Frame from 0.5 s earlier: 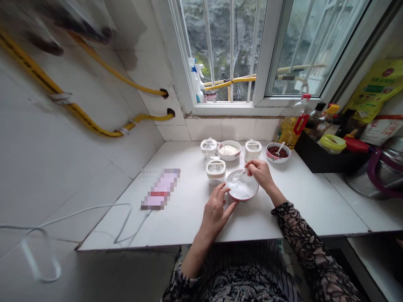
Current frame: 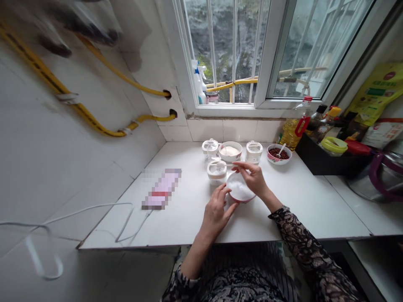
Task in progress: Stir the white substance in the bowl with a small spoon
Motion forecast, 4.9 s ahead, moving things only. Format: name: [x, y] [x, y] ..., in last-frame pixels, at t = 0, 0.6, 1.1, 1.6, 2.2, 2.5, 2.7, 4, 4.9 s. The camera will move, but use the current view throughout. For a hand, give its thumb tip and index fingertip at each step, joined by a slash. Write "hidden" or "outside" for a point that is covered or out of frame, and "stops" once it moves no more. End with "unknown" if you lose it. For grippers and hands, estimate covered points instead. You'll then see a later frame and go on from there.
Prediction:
small white plastic spoon: [228, 164] [240, 172] [240, 175] [241, 175] [241, 174] [241, 176] [240, 176] [239, 177] [239, 169]
right hand: [237, 167]/[231, 165] [248, 169]/[244, 171] [249, 170]/[243, 172] [250, 170]/[244, 171] [250, 169]/[245, 170] [249, 171]/[243, 174] [249, 171]/[243, 173] [245, 172]/[240, 176] [250, 165]/[245, 165]

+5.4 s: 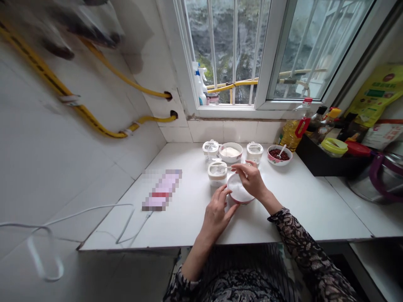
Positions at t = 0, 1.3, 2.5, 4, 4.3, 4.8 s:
small white plastic spoon: [227, 167] [242, 176] [243, 174] [242, 172] [234, 166] [239, 167]
right hand: [237, 169]/[230, 169] [250, 171]/[245, 175] [248, 167]/[244, 168] [251, 166]/[249, 166] [243, 164]/[242, 165] [248, 165]/[245, 165]

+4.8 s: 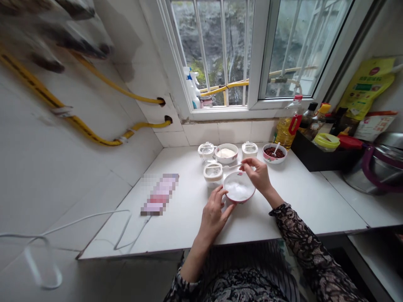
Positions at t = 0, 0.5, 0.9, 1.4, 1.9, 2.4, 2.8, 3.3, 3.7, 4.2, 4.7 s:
small white plastic spoon: [234, 167] [238, 176] [237, 177] [239, 173] [226, 164] [238, 169] [237, 178] [240, 177] [240, 176] [240, 176] [229, 167]
right hand: [243, 164]/[240, 164] [243, 171]/[239, 173] [245, 171]/[241, 171] [249, 168]/[246, 168] [234, 164]/[233, 164] [245, 166]/[241, 167] [244, 171]/[241, 174] [247, 171]/[245, 172] [248, 169]/[246, 170] [248, 169]/[245, 170] [237, 165]/[237, 165]

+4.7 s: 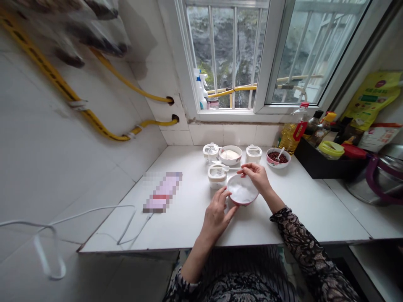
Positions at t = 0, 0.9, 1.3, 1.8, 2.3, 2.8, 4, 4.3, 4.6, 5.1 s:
small white plastic spoon: [233, 169] [245, 178] [243, 180] [239, 174] [226, 172] [247, 178] [239, 174] [228, 171] [233, 171] [238, 183]
right hand: [241, 168]/[241, 168] [252, 172]/[250, 174] [251, 172]/[249, 174] [247, 170]/[246, 170] [235, 172]/[231, 176] [253, 171]/[252, 173] [247, 169]/[246, 169] [235, 171]/[233, 173] [242, 169]/[239, 170] [243, 177]/[241, 180]

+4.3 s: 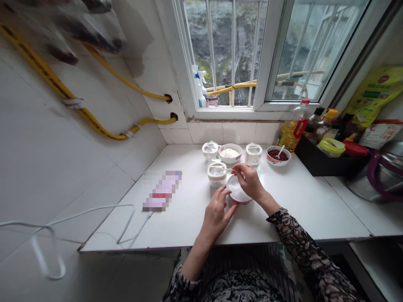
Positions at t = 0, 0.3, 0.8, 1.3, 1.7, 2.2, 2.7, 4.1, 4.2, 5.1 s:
small white plastic spoon: [227, 169] [233, 169] [238, 181] [241, 178] [239, 179] [241, 177] [233, 165] [240, 177] [240, 177] [227, 170]
right hand: [235, 169]/[232, 171] [242, 167]/[239, 168] [243, 176]/[241, 178] [247, 172]/[246, 174] [245, 174]/[244, 177] [249, 172]/[247, 173] [241, 165]/[241, 165] [248, 172]/[246, 173] [248, 172]/[247, 173] [236, 171]/[230, 175]

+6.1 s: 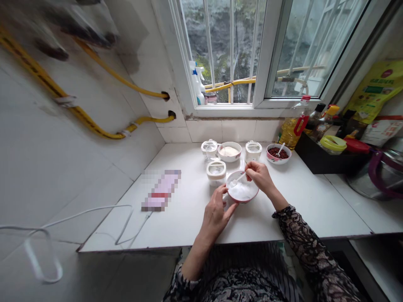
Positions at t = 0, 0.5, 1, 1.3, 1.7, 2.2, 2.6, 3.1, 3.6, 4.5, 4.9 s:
small white plastic spoon: [240, 177] [240, 178] [241, 177] [241, 177] [241, 177] [241, 176] [238, 172] [229, 165] [237, 180] [238, 173] [226, 170]
right hand: [247, 173]/[245, 173] [247, 172]/[246, 175] [248, 171]/[247, 173] [248, 171]/[247, 173] [248, 172]/[246, 174] [248, 169]/[247, 171] [248, 166]/[247, 166] [240, 167]/[236, 170] [243, 175]/[241, 177] [248, 168]/[247, 168] [235, 169]/[232, 172]

